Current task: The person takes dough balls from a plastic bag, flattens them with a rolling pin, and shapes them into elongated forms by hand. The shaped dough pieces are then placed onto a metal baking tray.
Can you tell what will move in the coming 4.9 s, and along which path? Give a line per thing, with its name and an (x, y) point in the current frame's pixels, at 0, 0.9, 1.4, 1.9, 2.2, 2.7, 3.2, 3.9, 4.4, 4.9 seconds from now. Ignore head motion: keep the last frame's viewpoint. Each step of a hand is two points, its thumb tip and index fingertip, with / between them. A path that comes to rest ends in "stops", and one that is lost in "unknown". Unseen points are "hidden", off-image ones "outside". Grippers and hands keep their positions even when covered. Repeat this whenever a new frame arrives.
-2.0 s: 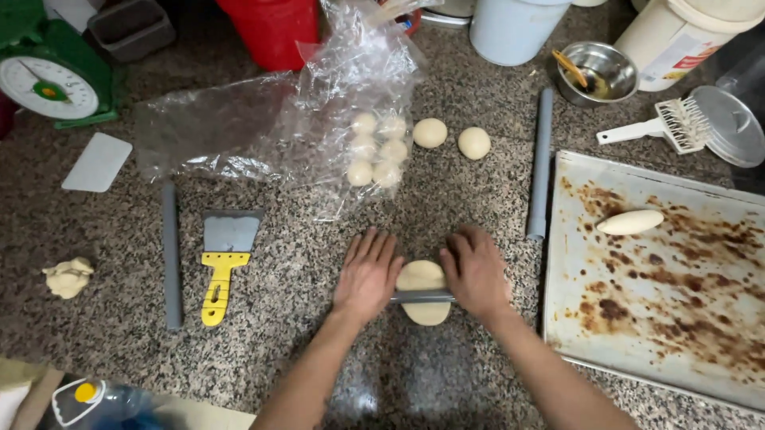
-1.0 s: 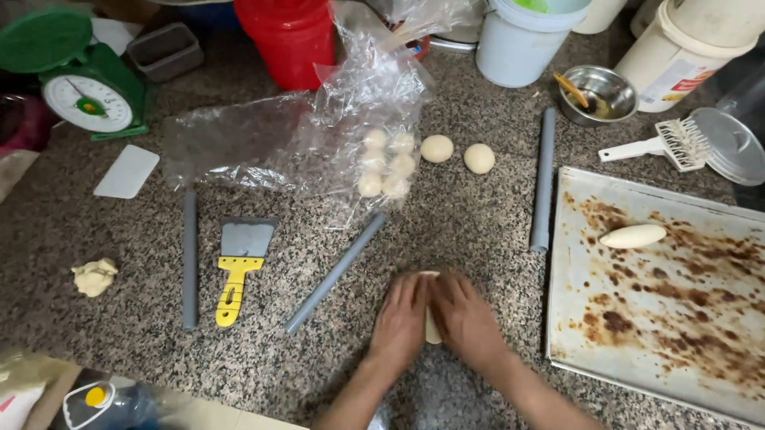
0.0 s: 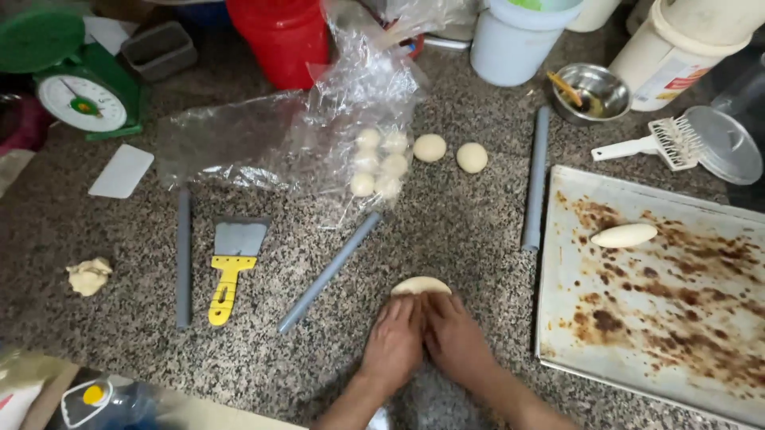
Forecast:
piece of pale dough: (422, 295) (421, 298) (420, 304) (422, 310) (421, 309) (425, 316) (422, 321) (426, 343) (439, 328) (443, 317)
left hand: (416, 329)/(420, 303) (420, 342)/(423, 310) (416, 349)/(422, 316) (417, 353)/(423, 320) (419, 354)/(421, 319) (420, 364)/(424, 330) (419, 356)/(426, 324) (413, 359)/(420, 319) (440, 255)/(429, 234) (461, 292)/(461, 261)
right hand: (425, 328)/(419, 301) (425, 346)/(420, 312) (426, 353)/(421, 316) (433, 359)/(426, 318) (428, 360)/(422, 321) (433, 366)/(426, 332) (441, 354)/(434, 323) (435, 360)/(431, 327) (457, 263)/(461, 249) (457, 291)/(466, 265)

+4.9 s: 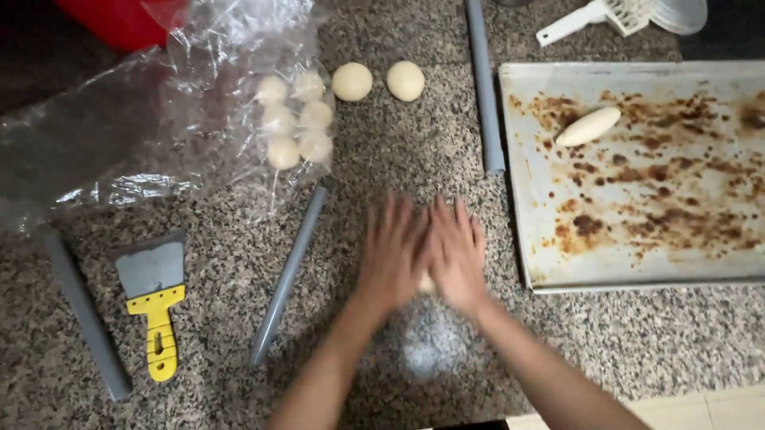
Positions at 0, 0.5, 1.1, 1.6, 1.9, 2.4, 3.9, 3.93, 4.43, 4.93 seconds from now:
piece of pale dough: (424, 279) hidden hidden (435, 347) (425, 276) (426, 273) (496, 363) (510, 356) (712, 220) (742, 121)
left hand: (436, 243)/(426, 207) (439, 305)/(437, 265) (445, 291)/(440, 247) (439, 353)/(440, 306) (441, 237)/(427, 206) (440, 227)/(424, 201) (468, 364)/(452, 332) (483, 356)/(462, 338) (676, 249)/(666, 215) (712, 151)/(702, 128)
right hand: (430, 239)/(431, 206) (436, 304)/(439, 262) (436, 286)/(437, 246) (436, 343)/(437, 301) (433, 230)/(438, 203) (434, 222)/(438, 196) (507, 374)/(486, 341) (524, 373)/(499, 338) (711, 239)/(689, 208) (728, 146)/(711, 123)

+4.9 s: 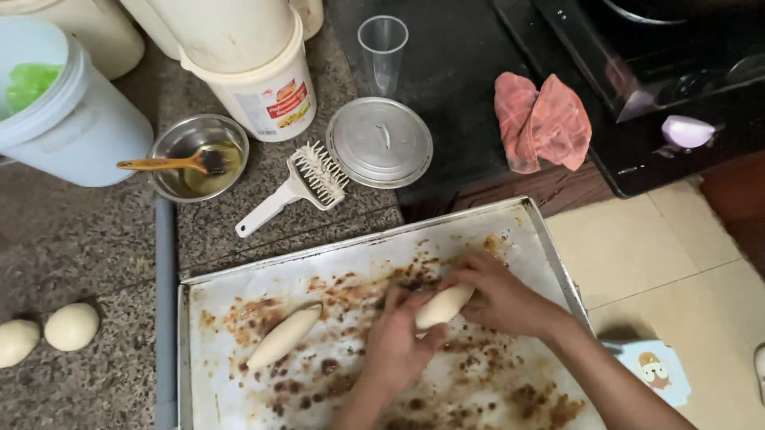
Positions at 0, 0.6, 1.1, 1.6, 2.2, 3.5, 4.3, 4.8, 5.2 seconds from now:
piece of pale dough: (72, 326) (72, 326) (72, 326) (72, 326) (72, 326) (134, 413) outside outside outside
right hand: (466, 312)/(441, 290) (460, 306)/(443, 282) (501, 303)/(477, 261) (443, 336)/(440, 309) outside (110, 394)/(134, 379) outside outside outside

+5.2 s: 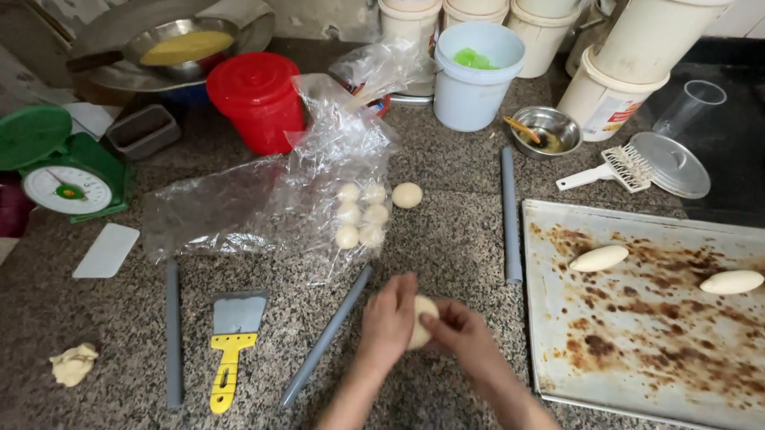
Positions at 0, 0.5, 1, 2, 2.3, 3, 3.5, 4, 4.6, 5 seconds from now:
gray pipe rolling pin: (326, 337) (326, 337) (407, 315) (405, 360) (404, 351) (403, 383) (317, 319) stops
piece of pale dough: (420, 322) (410, 327) (411, 329) (411, 339) (412, 342) (415, 341) (412, 346) (412, 331) (413, 344) (412, 332)
left hand: (411, 276)/(422, 293) (387, 358)/(381, 333) (373, 327)/(388, 301) (393, 363)/(383, 329) (359, 371)/(389, 338) (361, 414)/(391, 380) (391, 345)/(411, 318) (415, 361)/(414, 331) (406, 358)/(410, 329) (415, 369)/(414, 338)
right hand: (426, 321)/(420, 316) (473, 320)/(466, 304) (439, 325)/(432, 306) (432, 361)/(440, 326) (446, 360)/(441, 340) (450, 383)/(451, 346) (414, 340)/(410, 317) (420, 360)/(414, 334) (422, 359)/(418, 327) (419, 372)/(411, 345)

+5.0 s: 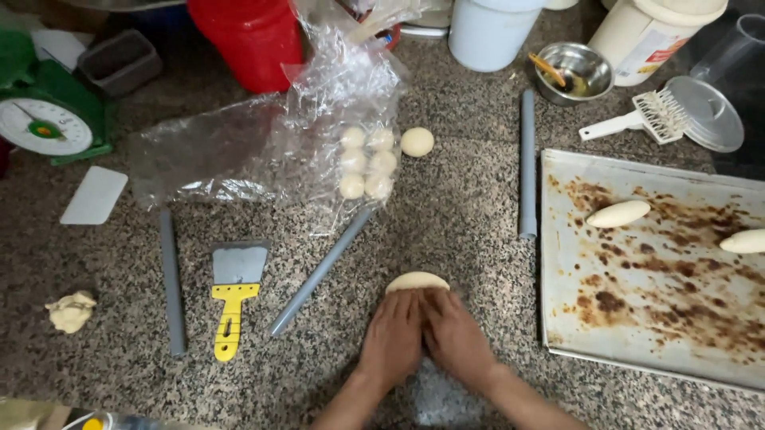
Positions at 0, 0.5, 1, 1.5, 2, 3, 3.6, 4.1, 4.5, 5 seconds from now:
piece of pale dough: (417, 285) (419, 288) (418, 294) (418, 299) (421, 304) (419, 326) (439, 320) (435, 384) (438, 346) (441, 299)
left hand: (420, 321)/(419, 291) (418, 333)/(419, 301) (417, 344)/(419, 309) (420, 348)/(421, 314) (420, 353)/(425, 319) (420, 369)/(423, 351) (440, 331)/(441, 286) (446, 419)/(440, 362) (455, 303)/(454, 275) (458, 253)/(448, 225)
right hand: (424, 325)/(417, 298) (421, 332)/(415, 299) (423, 336)/(418, 307) (424, 346)/(420, 315) (435, 352)/(426, 318) (427, 376)/(417, 344) (440, 340)/(435, 305) (428, 406)/(437, 365) (444, 304)/(452, 275) (463, 253)/(473, 232)

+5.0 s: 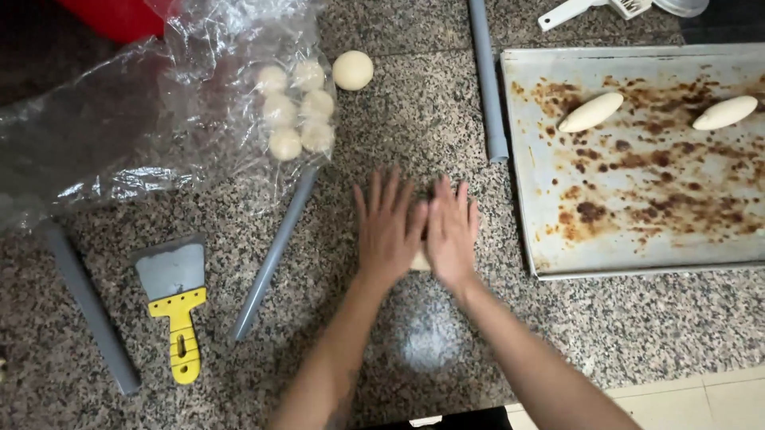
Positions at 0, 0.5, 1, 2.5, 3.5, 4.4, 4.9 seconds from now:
piece of pale dough: (420, 259) (421, 261) (420, 280) (439, 363) (634, 217) (624, 214) (634, 212)
left hand: (428, 205)/(411, 174) (429, 208)/(415, 179) (431, 240)/(418, 209) (417, 386)/(429, 344) (633, 239)/(618, 205) (623, 238)/(615, 206) (564, 271)/(553, 238)
right hand: (433, 204)/(440, 175) (434, 204)/(440, 179) (429, 233)/(428, 204) (454, 382)/(444, 348) (647, 230)/(626, 202) (632, 230)/(612, 201) (660, 222)/(654, 190)

